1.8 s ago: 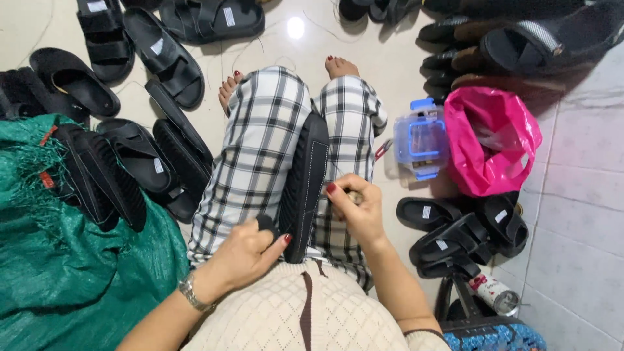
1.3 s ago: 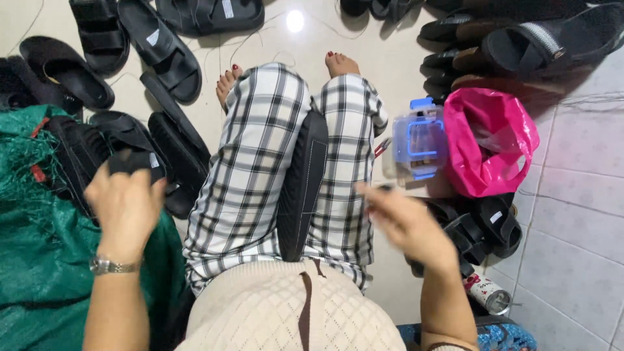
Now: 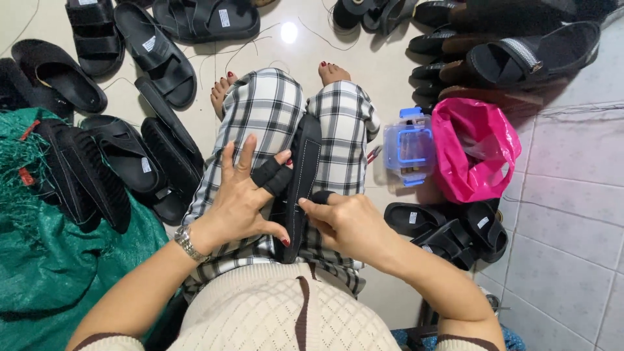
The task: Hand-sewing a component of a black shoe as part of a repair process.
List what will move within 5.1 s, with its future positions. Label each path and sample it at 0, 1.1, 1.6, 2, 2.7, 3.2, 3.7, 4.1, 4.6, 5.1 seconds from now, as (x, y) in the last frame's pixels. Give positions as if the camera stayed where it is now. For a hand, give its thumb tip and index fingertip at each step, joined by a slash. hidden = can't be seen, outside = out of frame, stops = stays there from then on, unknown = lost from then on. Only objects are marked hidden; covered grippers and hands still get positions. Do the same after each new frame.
sewing awl: (317, 208) (360, 231) (338, 218) (327, 227) (341, 229) (338, 195) (327, 208) (327, 207) (320, 208) (312, 205)
sewing thread: hidden (310, 217) (304, 211) (299, 214) (302, 213) (301, 211) (285, 210) (286, 211) (285, 207) (284, 204)
left hand: (289, 244)/(292, 166) (291, 242)/(274, 204) (299, 240)/(281, 193) (289, 228)/(286, 205) (268, 251)/(259, 245) (270, 263)/(245, 279) (231, 195)/(211, 141) (284, 241)/(289, 162) (292, 243)/(295, 170) (261, 234)/(271, 209)
right hand: (318, 220)/(304, 204) (371, 252)/(345, 216) (320, 232)/(322, 228) (339, 227)/(330, 220) (324, 230)/(322, 226) (317, 195)/(320, 198) (335, 222)/(318, 199) (334, 221)/(313, 200) (334, 229)/(309, 203) (321, 220)/(320, 212)

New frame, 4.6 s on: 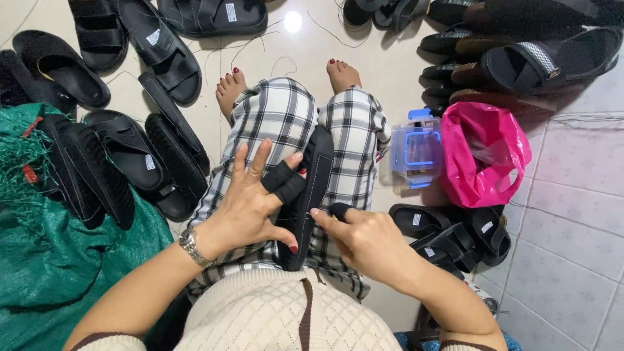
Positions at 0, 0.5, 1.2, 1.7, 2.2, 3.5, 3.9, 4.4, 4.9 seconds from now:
sewing awl: (329, 215) (320, 212) (365, 237) (368, 251) (461, 214) (352, 212) (335, 212) (336, 211) (321, 210)
sewing thread: (293, 214) (292, 211) (314, 219) (321, 218) (307, 212) (301, 215) (293, 211) stops
left hand: (299, 249)/(304, 176) (268, 241)/(279, 216) (307, 243)/(280, 204) (318, 240)/(298, 192) (199, 185)/(187, 197) (176, 175)/(156, 164) (288, 239)/(294, 162) (289, 238)/(299, 163) (298, 238)/(295, 176)
right hand: (341, 237)/(318, 210) (328, 227)/(328, 220) (372, 253)/(355, 224) (357, 255)/(358, 258) (440, 189)/(449, 180) (355, 223)/(340, 195) (340, 226)/(317, 207) (344, 228)/(316, 204) (324, 226)/(317, 205)

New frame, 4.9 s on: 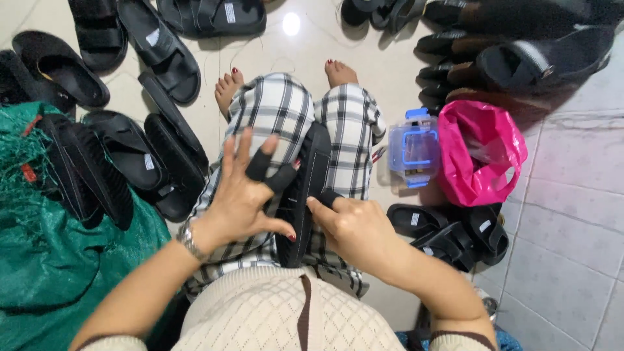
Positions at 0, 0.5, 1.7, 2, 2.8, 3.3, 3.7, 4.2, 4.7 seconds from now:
sewing awl: (320, 205) (320, 205) (335, 215) (409, 200) (353, 188) (376, 189) (339, 201) (336, 205) (323, 203)
sewing thread: (293, 205) (294, 203) (314, 209) (311, 201) (312, 205) (304, 205) (293, 203) stops
left hand: (297, 233)/(294, 172) (286, 215)/(287, 204) (300, 225)/(289, 193) (235, 179)/(228, 195) (293, 216)/(261, 229) (174, 176)/(151, 192) (292, 228)/(294, 150) (298, 234)/(307, 162) (291, 226)/(286, 187)
right hand: (323, 220)/(316, 200) (331, 216)/(327, 209) (342, 225)/(334, 216) (389, 182)/(389, 181) (339, 182)/(334, 194) (375, 196)/(364, 172) (340, 211)/(322, 195) (344, 217)/(317, 199) (326, 210)/(322, 202)

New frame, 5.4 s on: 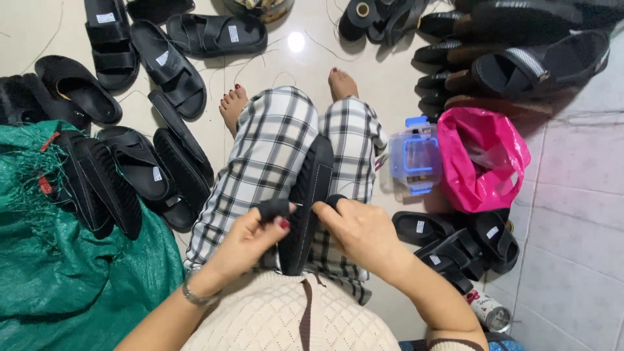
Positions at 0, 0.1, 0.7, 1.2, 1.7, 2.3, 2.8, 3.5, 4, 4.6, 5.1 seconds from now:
sewing awl: (319, 208) (316, 210) (313, 215) (313, 216) (315, 210) (347, 228) (366, 225) (349, 220) (449, 208) (367, 210) (347, 187)
sewing thread: (295, 206) (290, 208) (285, 220) (289, 217) (292, 210) (313, 210) (316, 214) (322, 209) (309, 204) stops
left hand: (285, 231)/(294, 213) (275, 220)/(285, 205) (264, 224)/(277, 206) (276, 232)/(255, 220) (287, 227)/(285, 212) (305, 244)/(283, 197) (311, 239)/(292, 187) (316, 238)/(299, 199) (212, 182)/(199, 201) (275, 260)/(293, 244) (287, 238)/(264, 257)
right hand: (333, 224)/(319, 206) (326, 222)/(317, 206) (324, 227)/(312, 212) (319, 226)/(312, 215) (322, 219)/(313, 205) (332, 229)/(329, 216) (342, 240)/(347, 244) (351, 236)/(353, 229) (437, 182)/(433, 185) (351, 216)/(347, 221) (327, 178)/(326, 185)

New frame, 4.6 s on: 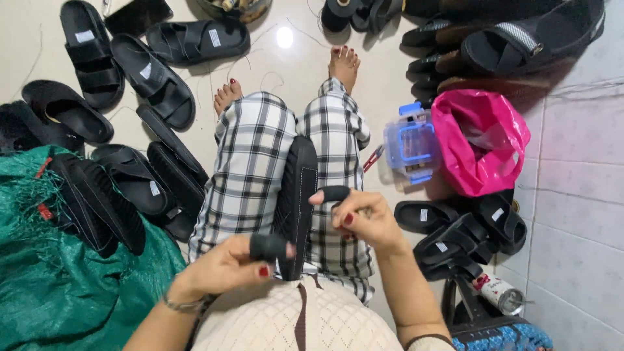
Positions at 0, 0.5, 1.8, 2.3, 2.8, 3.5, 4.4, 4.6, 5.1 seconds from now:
sewing awl: (359, 213) (339, 189) (317, 210) (313, 208) (311, 208) (371, 239) (357, 220) (366, 223) (356, 229)
sewing thread: (303, 213) (303, 209) hidden (291, 211) (289, 208) (310, 212) (316, 208) (303, 211) (303, 215)
left hand: (271, 269)/(288, 252) (283, 245)/(262, 265) (293, 245)/(295, 171) (276, 243)/(279, 233) (284, 234)/(284, 221) (284, 247)/(264, 199) (297, 238)/(284, 205) (244, 213)/(229, 229) (268, 259)/(252, 265)
right hand: (343, 220)/(340, 225) (318, 182)/(318, 188) (326, 223)/(305, 210) (323, 215)/(321, 208) (323, 216)/(313, 202) (356, 249)/(353, 207) (349, 205)/(336, 204) (360, 193)/(361, 200) (334, 231)/(333, 226)

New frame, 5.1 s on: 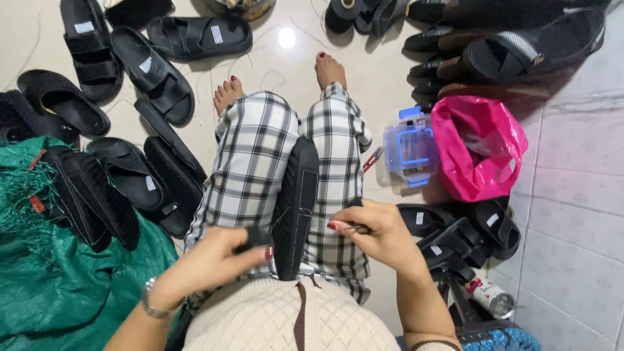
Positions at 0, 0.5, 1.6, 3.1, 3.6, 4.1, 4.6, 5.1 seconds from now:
sewing awl: (355, 227) (351, 183) (333, 209) (342, 214) (333, 205) (317, 206) (314, 200) (356, 227)
sewing thread: (303, 213) (308, 204) hidden (296, 207) (288, 209) (291, 211) (295, 203) (307, 205)
left hand: (266, 255)/(250, 261) (272, 259)/(249, 281) (294, 243)/(296, 167) (236, 190)/(218, 163) (287, 236)/(294, 163) (290, 229)/(283, 194) (294, 224)/(292, 209) (290, 237)/(261, 196)
right hand: (334, 229)/(333, 223) (334, 178)/(339, 181) (342, 226)/(313, 202) (352, 226)/(331, 202) (346, 220)/(316, 197) (326, 214)/(319, 201) (322, 207)/(318, 202) (335, 234)/(333, 205)

